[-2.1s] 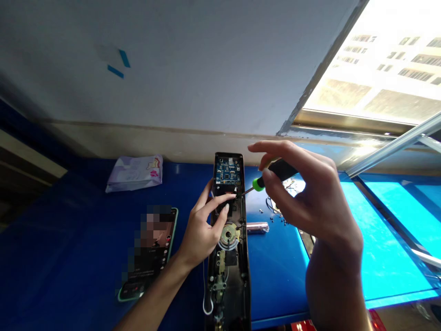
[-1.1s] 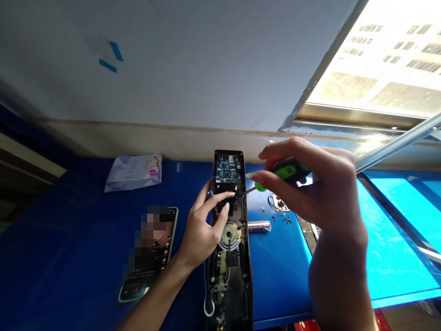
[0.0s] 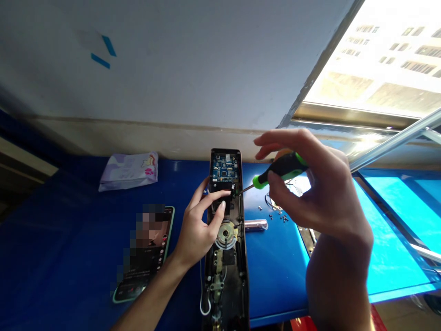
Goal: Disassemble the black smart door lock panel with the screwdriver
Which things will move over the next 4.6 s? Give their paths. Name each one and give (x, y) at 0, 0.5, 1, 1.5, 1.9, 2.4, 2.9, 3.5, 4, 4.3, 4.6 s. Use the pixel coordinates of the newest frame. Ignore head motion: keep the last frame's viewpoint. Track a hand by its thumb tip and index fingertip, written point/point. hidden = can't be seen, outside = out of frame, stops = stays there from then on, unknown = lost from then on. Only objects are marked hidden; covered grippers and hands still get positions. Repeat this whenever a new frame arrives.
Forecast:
green and black screwdriver: (277, 169) (277, 170) (278, 172) (275, 169) (275, 168) (306, 159) (362, 165) (352, 173) (329, 169) (304, 157) (259, 154)
left hand: (225, 203)/(230, 194) (225, 203)/(230, 194) (225, 202)/(230, 194) (225, 203)/(230, 193) (225, 203)/(228, 190) (235, 201)/(235, 188) unknown
right hand: (270, 174)/(253, 151) (270, 175)/(251, 149) (267, 178)/(252, 150) (265, 179)/(254, 154) (261, 175)/(254, 153) (292, 166)/(294, 139) (340, 172)/(348, 140) (336, 177)/(327, 156) (313, 176)/(307, 150) (284, 171)/(302, 127) (242, 164)/(241, 129)

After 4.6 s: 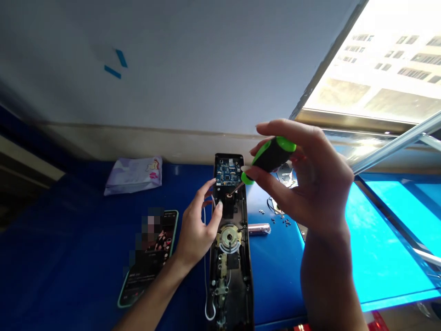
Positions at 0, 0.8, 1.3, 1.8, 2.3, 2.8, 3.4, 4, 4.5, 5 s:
green and black screwdriver: (265, 160) (238, 163) (235, 167) (243, 173) (242, 176) (247, 176) (249, 178) (253, 176) (251, 176) (254, 180)
left hand: (220, 203)/(216, 181) (218, 207)/(219, 187) (219, 208)/(222, 188) (221, 209)/(215, 184) (221, 210)/(216, 185) stops
right hand: (249, 169)/(249, 137) (228, 175)/(219, 140) (220, 177)/(218, 154) (212, 167)/(231, 171) (232, 177)/(220, 169) (242, 179)/(227, 162) (229, 178)/(228, 168) (245, 176)/(223, 150) (236, 180)/(222, 161) (228, 178)/(227, 169)

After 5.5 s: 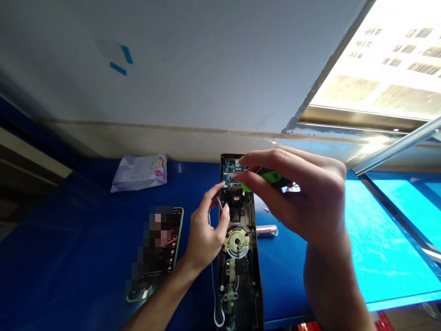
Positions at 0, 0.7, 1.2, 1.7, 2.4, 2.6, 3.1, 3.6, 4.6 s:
green and black screwdriver: (265, 179) (264, 174) (265, 176) (266, 179) (264, 174) (264, 174) (265, 167) (298, 161) (337, 178)
left hand: (227, 206)/(224, 184) (227, 207)/(224, 185) (227, 206)/(224, 185) (227, 206)/(223, 185) (228, 206)/(224, 185) (227, 206)/(223, 185) (227, 205)/(223, 184) (228, 204)/(231, 200) (268, 199)/(271, 207)
right hand: (240, 177)/(238, 168) (249, 180)/(236, 154) (241, 180)/(237, 164) (241, 179)/(237, 170) (244, 181)/(232, 157) (252, 176)/(233, 156) (258, 182)/(241, 138) (284, 169)/(285, 128) (326, 183)/(309, 163)

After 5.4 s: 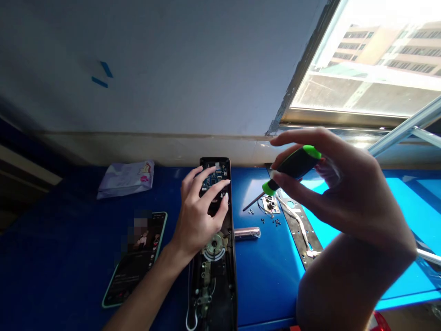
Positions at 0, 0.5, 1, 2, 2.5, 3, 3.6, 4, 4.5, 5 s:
green and black screwdriver: (288, 168) (253, 162) (243, 163) (242, 170) (241, 171) (240, 174) (241, 176) (246, 177) (246, 173) (244, 173)
left hand: (225, 194)/(231, 183) (213, 204)/(214, 183) (214, 205)/(219, 189) (217, 208)/(219, 191) stops
right hand: (276, 176)/(269, 150) (243, 165)/(235, 156) (235, 166)/(228, 160) (222, 163)/(222, 165) (224, 165)/(211, 150) (224, 169)/(215, 163) (236, 175)/(211, 158) (239, 172)/(215, 156) (238, 172)/(216, 149) (234, 174)/(219, 157)

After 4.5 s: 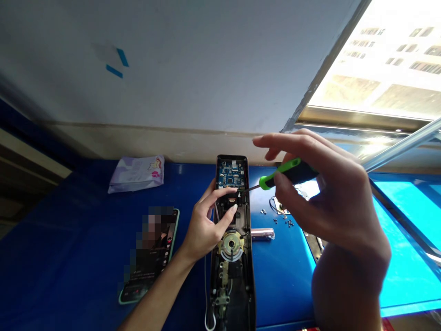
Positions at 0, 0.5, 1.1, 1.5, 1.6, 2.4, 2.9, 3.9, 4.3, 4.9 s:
green and black screwdriver: (285, 174) (283, 173) (286, 174) (288, 175) (287, 174) (284, 173) (283, 170) (333, 161) (339, 166) (350, 173)
left hand: (236, 206)/(237, 192) (236, 206)/(237, 192) (235, 206)/(236, 192) (236, 206)/(237, 192) (236, 206)/(237, 192) (235, 206)/(237, 191) (235, 206)/(237, 190) (238, 208)/(241, 210) (267, 202)/(270, 210) (269, 201)/(273, 209)
right hand: (273, 172)/(252, 146) (269, 173)/(255, 155) (265, 170)/(258, 163) (271, 173)/(258, 160) (275, 173)/(256, 153) (273, 171)/(259, 146) (267, 173)/(261, 148) (313, 162)/(324, 115) (323, 169)/(320, 139) (335, 177)/(323, 154)

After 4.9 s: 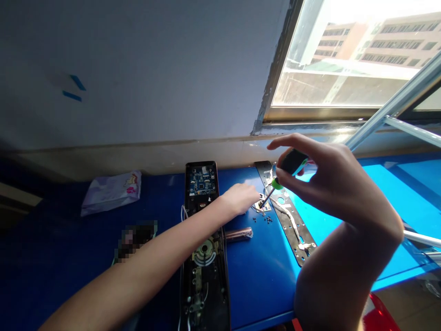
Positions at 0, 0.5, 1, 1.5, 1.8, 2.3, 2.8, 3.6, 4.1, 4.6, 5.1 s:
green and black screwdriver: (288, 167) (272, 170) (211, 171) (184, 182) (174, 189) (165, 194) (160, 197) (168, 193) (180, 195) (182, 198) (183, 201)
left hand: (246, 202)/(251, 209) (241, 199)/(248, 201) (197, 216)/(195, 193) (195, 222)/(195, 205) (195, 225)/(197, 211) (194, 223)/(196, 211) (193, 224)/(198, 207) (194, 224)/(198, 207) (196, 221)/(194, 202) (192, 220)/(187, 199) (190, 218)/(184, 200)
right hand: (277, 172)/(266, 154) (264, 178)/(250, 156) (202, 186)/(197, 154) (178, 193)/(168, 174) (170, 196)/(157, 180) (159, 202)/(147, 187) (157, 210)/(134, 192) (156, 206)/(143, 186) (145, 196)/(177, 199) (159, 198)/(159, 195) (162, 203)/(152, 190)

